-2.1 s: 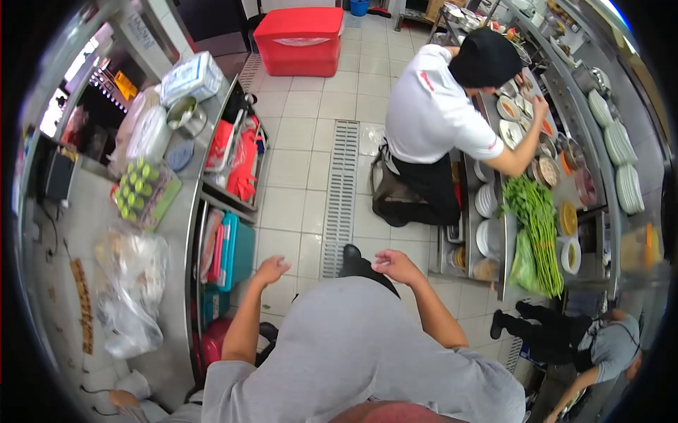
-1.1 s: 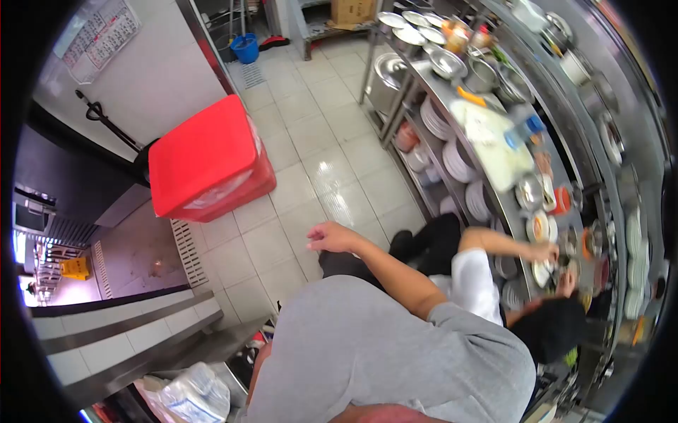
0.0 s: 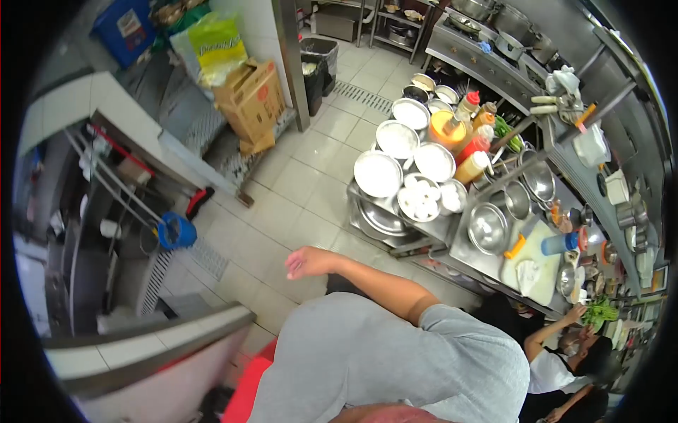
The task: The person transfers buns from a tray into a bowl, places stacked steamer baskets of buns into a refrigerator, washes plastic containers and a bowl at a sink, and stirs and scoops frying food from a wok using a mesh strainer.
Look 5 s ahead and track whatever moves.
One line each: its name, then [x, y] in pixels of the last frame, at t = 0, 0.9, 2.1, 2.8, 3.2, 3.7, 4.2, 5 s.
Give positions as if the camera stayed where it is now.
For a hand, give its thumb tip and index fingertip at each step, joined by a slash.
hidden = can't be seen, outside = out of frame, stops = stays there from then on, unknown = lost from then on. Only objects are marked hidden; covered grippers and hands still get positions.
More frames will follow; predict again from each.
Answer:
left hand: [287, 344]/[283, 338] [267, 54]/[266, 55] outside outside outside outside outside outside
right hand: [292, 277]/[289, 264] [304, 44]/[305, 48] outside outside outside outside outside outside

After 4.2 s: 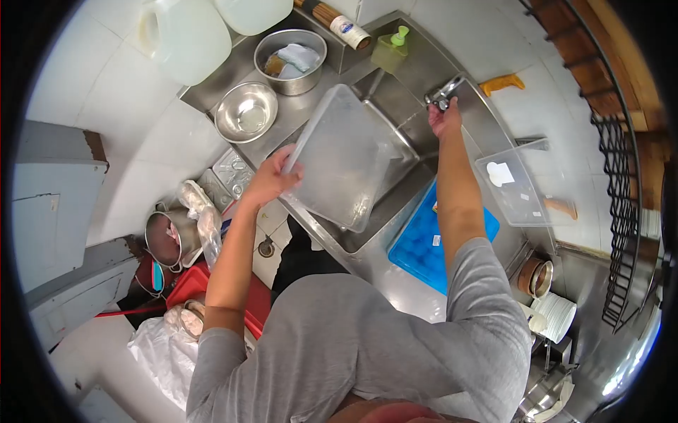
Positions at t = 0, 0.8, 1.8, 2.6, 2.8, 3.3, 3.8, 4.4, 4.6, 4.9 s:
clear plastic container: [341, 159] [371, 170] [253, 156] [179, 320] [166, 314] [163, 296] [157, 297] [217, 190] [229, 173] [236, 168]
left hand: [300, 176]/[299, 150] [377, 139]/[378, 129] [162, 179]/[160, 125] [177, 358]/[176, 351] [166, 350]/[166, 344] [160, 326]/[159, 322] [156, 330]/[155, 324] [195, 224]/[197, 220] [215, 205]/[215, 203] [230, 200]/[223, 198]
right hand: [449, 97]/[437, 101] [398, 108]/[385, 107] [414, 133]/[410, 131] [393, 177]/[385, 179] [359, 215]/[354, 216] [307, 255]/[309, 257] [287, 265]/[291, 265] [338, 242]/[353, 239] [363, 265]/[384, 258] [370, 253]/[387, 247]

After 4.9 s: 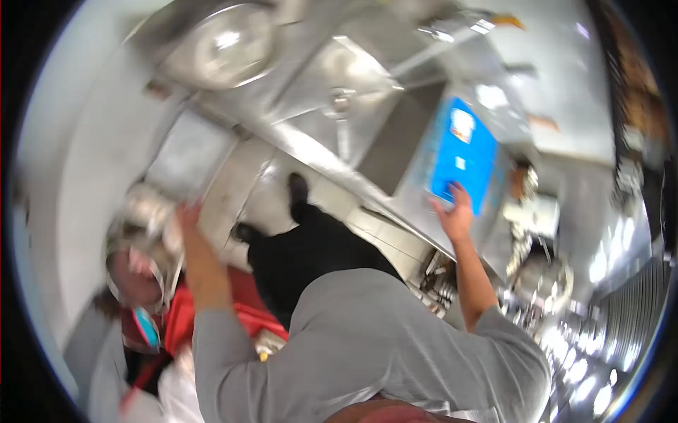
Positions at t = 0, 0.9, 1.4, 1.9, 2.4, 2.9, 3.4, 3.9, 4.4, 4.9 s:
clear plastic lid with white label: [503, 108] [517, 88] [393, 72] [375, 76] [192, 107] [190, 216] [187, 166] [194, 166] stops
shallow stainless steel bowl: [228, 47] [228, 47] [228, 47] [228, 47] [228, 47] [228, 47] [228, 47] [239, 27] [454, 122] [487, 334]
chrome faucet handle: [444, 38] [444, 38] [444, 38] [444, 38] [444, 38] [444, 38] [443, 35] [440, 20] stops
left hand: [199, 200]/[186, 201] [384, 134]/[368, 110] [435, 85]/[428, 72] [431, 47]/[424, 43] outside [154, 231]/[151, 219] [221, 232]/[186, 213] [265, 63]/[258, 60] [489, 170]/[481, 172] [499, 343]/[502, 342]
right hand: [437, 199]/[452, 187] [575, 100]/[579, 100] [544, 81]/[542, 77] [474, 22]/[461, 21] [439, 38]/[430, 39] [394, 77]/[390, 76] [466, 32]/[460, 32] [474, 94]/[464, 88] [496, 278]/[488, 274] [490, 356]/[485, 353]

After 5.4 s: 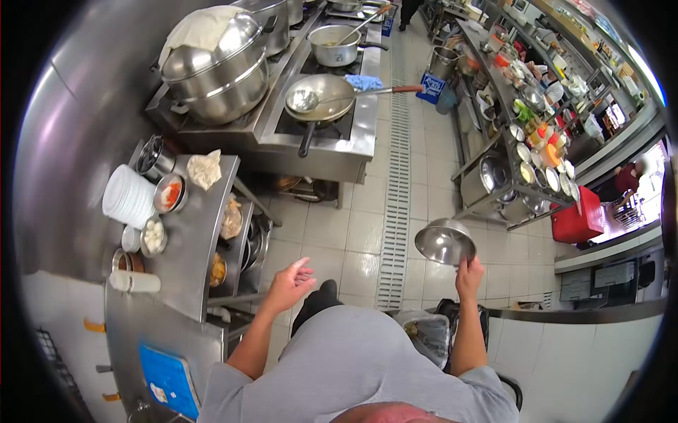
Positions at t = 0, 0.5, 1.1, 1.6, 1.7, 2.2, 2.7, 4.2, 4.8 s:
shallow stainless steel bowl: [445, 242] [392, 211] [300, 396] outside outside outside outside [480, 234] [539, 217]
left hand: [316, 283]/[310, 259] [387, 204]/[382, 193] outside/[296, 419] outside outside outside outside [402, 225]/[396, 213] [501, 152]/[500, 144]
right hand: [464, 260]/[465, 252] [416, 214]/[415, 217] [305, 358]/[308, 358] outside outside [152, 419]/[153, 418] [147, 418]/[153, 419] [491, 250]/[487, 251] [542, 222]/[538, 223]

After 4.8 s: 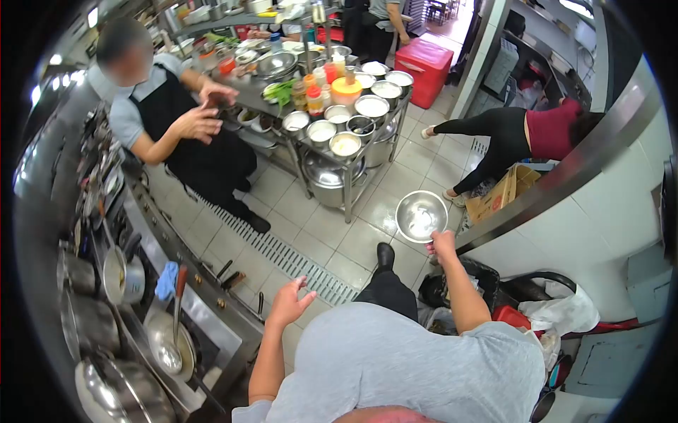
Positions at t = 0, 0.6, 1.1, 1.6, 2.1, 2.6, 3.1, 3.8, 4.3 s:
shallow stainless steel bowl: [422, 217] [423, 53] [364, 25] hidden hidden hidden hidden hidden hidden
left hand: [316, 294]/[304, 276] [432, 84]/[428, 74] [393, 62]/[384, 59] [376, 74]/[362, 74] [289, 171]/[277, 169] [244, 219]/[241, 226] [166, 151]/[171, 153] [143, 137]/[155, 135] [153, 137]/[155, 141]
right hand: [431, 233]/[429, 237] [430, 63]/[428, 65] [369, 28]/[368, 32] outside [285, 51]/[282, 58] [297, 175]/[301, 180] [247, 157]/[249, 158] [143, 117]/[142, 126] [150, 133]/[153, 132]

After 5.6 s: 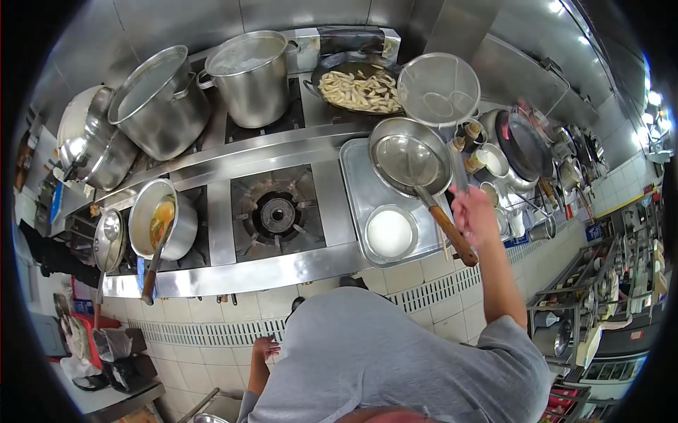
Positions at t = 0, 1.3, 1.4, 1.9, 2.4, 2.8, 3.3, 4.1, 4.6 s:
metal-handled mesh strainer: [439, 90] [411, 60] [406, 69] [373, 92] [365, 69] [356, 65] [355, 62] [356, 62] [349, 73]
left hand: [274, 335]/[276, 339] [274, 345]/[278, 346] [272, 344]/[276, 345] [277, 351]/[278, 351] [277, 353]/[278, 352] [272, 348]/[274, 346] [275, 346]/[275, 344] stops
right hand: [461, 192]/[454, 190] [448, 117]/[452, 118] [444, 120]/[446, 124] [407, 123]/[404, 127] [397, 114]/[401, 120] [411, 114]/[413, 116] [411, 129]/[411, 134] [409, 129]/[409, 129] [412, 140]/[409, 139]

